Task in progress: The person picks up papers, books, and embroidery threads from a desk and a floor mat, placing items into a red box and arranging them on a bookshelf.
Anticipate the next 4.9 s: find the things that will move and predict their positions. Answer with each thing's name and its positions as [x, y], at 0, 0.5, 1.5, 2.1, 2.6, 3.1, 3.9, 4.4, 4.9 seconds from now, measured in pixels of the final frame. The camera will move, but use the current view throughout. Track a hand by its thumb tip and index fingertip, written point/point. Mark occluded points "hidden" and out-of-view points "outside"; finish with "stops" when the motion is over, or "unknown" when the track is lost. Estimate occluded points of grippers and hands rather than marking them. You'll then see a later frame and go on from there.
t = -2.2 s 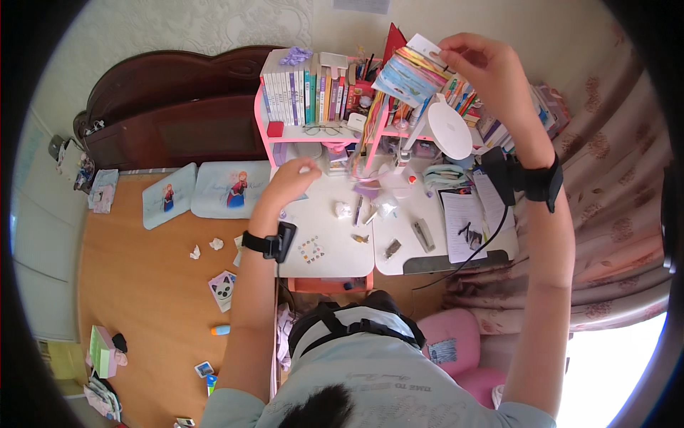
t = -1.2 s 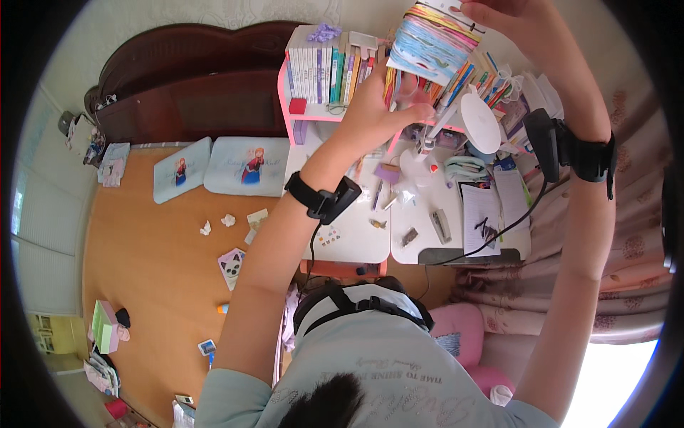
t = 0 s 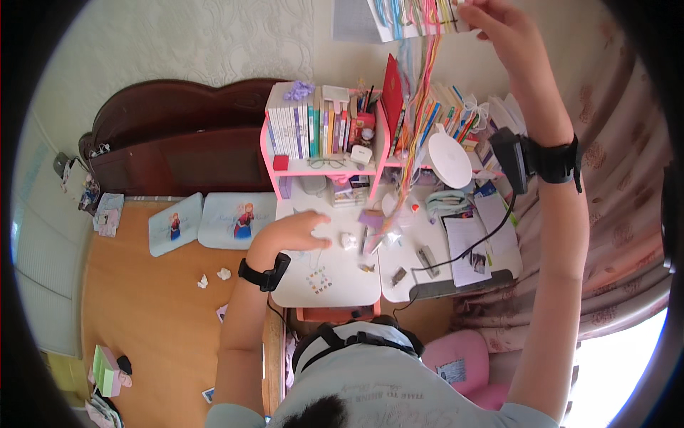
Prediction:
white card with colorful embroidery threads: [417, 16] [421, 115] [412, 24] [376, 40] [395, 111] [426, 99] [400, 15] [400, 45] [385, 98]
left hand: [326, 242]/[325, 221] [292, 116]/[306, 64] [322, 104]/[296, 69] [371, 130]/[400, 125] [375, 225]/[390, 227] [322, 279]/[326, 254] [382, 118]/[404, 139] [411, 134]/[389, 139] [389, 79]/[365, 71]
right hand: [462, 14]/[456, 11] [426, 69]/[413, 75] [455, 40]/[452, 42] [433, 18]/[433, 22] outside outside [441, 25]/[441, 30] [437, 50]/[442, 53] [429, 95]/[437, 96]

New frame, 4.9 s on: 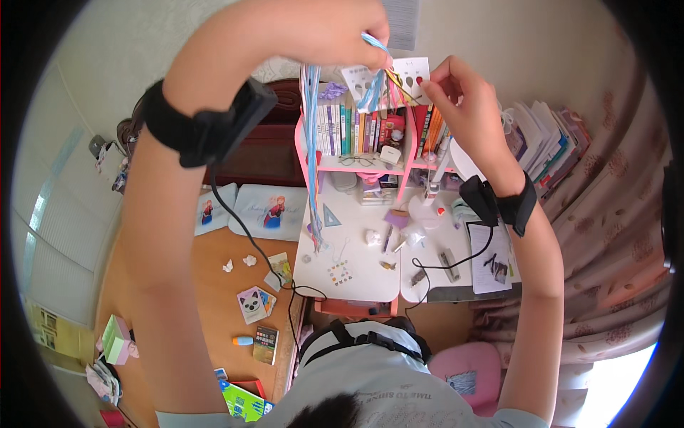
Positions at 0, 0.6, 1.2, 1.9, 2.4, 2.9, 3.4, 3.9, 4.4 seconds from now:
white card with colorful embroidery threads: [386, 86] [380, 118] [419, 134] [478, 150] [430, 52] [408, 6] [370, 20] outside outside
left hand: [380, 66]/[364, 62] [378, 35]/[381, 31] [288, 110]/[327, 87] [420, 152]/[416, 112] [403, 53]/[403, 52] [369, 7]/[375, 8] outside outside outside
right hand: [429, 84]/[437, 85] [424, 114]/[432, 117] [455, 99]/[450, 97] [456, 100]/[455, 95] [520, 27]/[510, 16] [409, 104]/[396, 97] [378, 153]/[384, 147] [356, 251]/[351, 248] [394, 59]/[383, 51]

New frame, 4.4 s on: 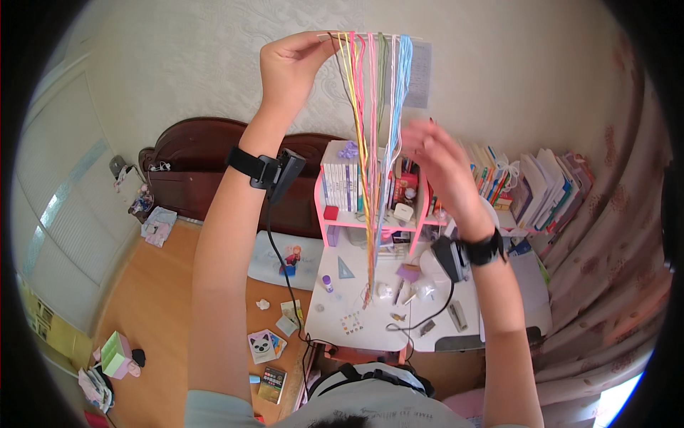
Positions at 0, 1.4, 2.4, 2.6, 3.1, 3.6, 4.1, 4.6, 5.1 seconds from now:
white card with colorful embroidery threads: [372, 59] [330, 98] [381, 74] [384, 75] [397, 70] [390, 67] [391, 66] [390, 78] [406, 84]
left hand: [337, 44]/[338, 35] [290, 31]/[293, 22] [339, 66]/[354, 54] [342, 66]/[360, 59] [347, 60]/[350, 53] [359, 66]/[362, 70] [360, 67]/[366, 71] [357, 73]/[365, 78] [360, 72]/[369, 78]
right hand: [422, 137]/[412, 128] [400, 276]/[403, 273] [414, 74]/[410, 41] [429, 70]/[413, 54] [427, 68]/[424, 61] [423, 73]/[418, 70] [424, 68]/[415, 67] [425, 107]/[430, 48] [439, 99]/[444, 43]

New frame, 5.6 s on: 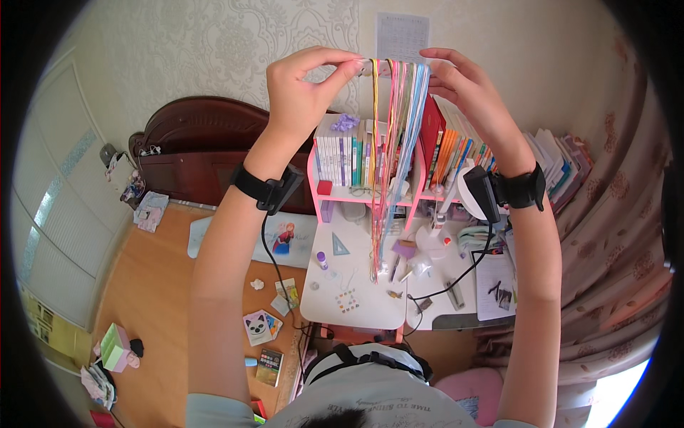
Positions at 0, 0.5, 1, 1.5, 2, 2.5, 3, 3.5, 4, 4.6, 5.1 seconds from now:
white card with colorful embroidery threads: [395, 73] [392, 80] [402, 80] [411, 81] [417, 77] [416, 81] [409, 78] [384, 78] [401, 142] [361, 232] [359, 140]
left hand: [356, 63]/[355, 57] [359, 55]/[359, 57] [361, 56]/[365, 61] [372, 54]/[375, 60] [390, 96]/[386, 57] [371, 77]/[373, 74] [365, 71]/[362, 68] [348, 65]/[350, 70] [353, 133]/[375, 137] [348, 208]/[344, 209] [341, 137]/[337, 135]
right hand: [436, 61]/[422, 56] [430, 79]/[419, 72] [437, 116]/[437, 46] [444, 113]/[441, 42] [449, 96]/[445, 38] [478, 75]/[441, 63] [400, 131]/[390, 164] [385, 155]/[397, 180] [384, 170]/[388, 160] [430, 162]/[417, 151] [386, 285]/[380, 276]

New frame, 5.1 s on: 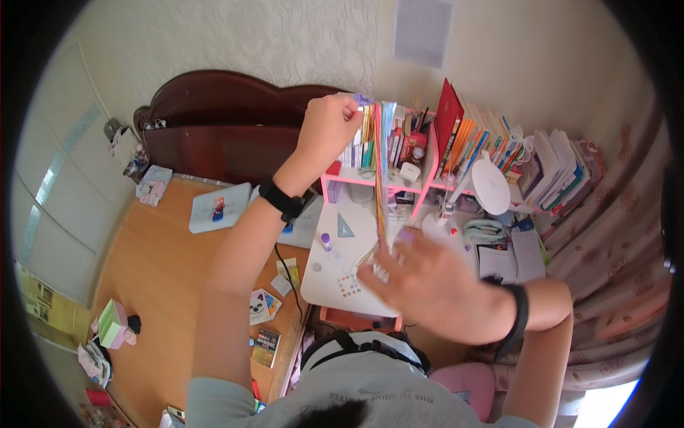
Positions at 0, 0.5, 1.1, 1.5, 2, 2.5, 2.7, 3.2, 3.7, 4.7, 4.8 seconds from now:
white card with colorful embroidery threads: [376, 122] [398, 86] [401, 91] [388, 193] [397, 115] [383, 124] [387, 135] [391, 180] [376, 226] [397, 240] [399, 237]
left hand: [357, 117]/[353, 115] [365, 75]/[361, 73] [363, 83]/[367, 90] [371, 163]/[366, 164] [366, 107]/[365, 110] [354, 112]/[351, 112] [359, 123]/[356, 122] [362, 163]/[360, 166] [358, 212]/[355, 214] [379, 238]/[377, 237] [381, 233]/[381, 232]
right hand: [399, 276]/[394, 266] [403, 145]/[395, 120] [405, 163]/[396, 167] [434, 152]/[422, 140] [416, 178]/[423, 171] [427, 169]/[414, 186] [431, 165]/[383, 188] [440, 172]/[389, 170] [378, 219]/[377, 214] [397, 240]/[397, 235] [400, 236]/[402, 231]

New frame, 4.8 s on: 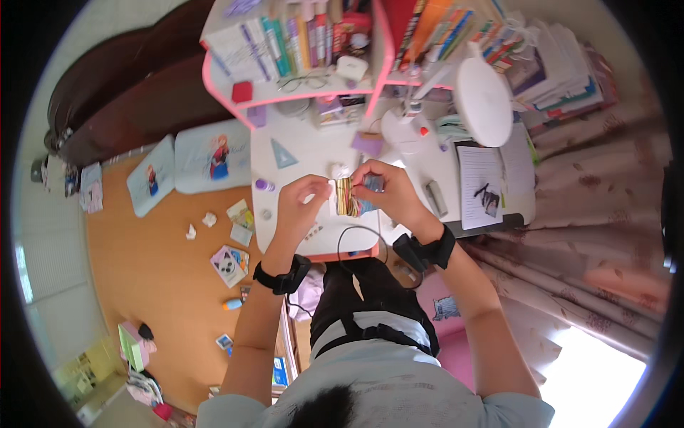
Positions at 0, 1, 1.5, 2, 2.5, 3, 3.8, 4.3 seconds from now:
white card with colorful embroidery threads: [356, 196] [488, 83] [495, 82] hidden hidden hidden hidden hidden
small brass padlock: hidden hidden hidden [364, 211] [349, 216] [339, 213] [301, 149] [281, 133]
left hand: [329, 189]/[328, 184] [399, 185]/[396, 181] [383, 209]/[386, 205] [337, 228]/[338, 222] [343, 216]/[344, 216] [334, 214]/[339, 213] [304, 204]/[306, 198] [280, 214]/[275, 207]
right hand: [357, 193]/[359, 184] [495, 85]/[505, 94] [508, 121]/[504, 119] [367, 218]/[369, 208] [352, 220]/[353, 212] [347, 218]/[346, 212] [306, 151]/[305, 151] [294, 144]/[298, 138]

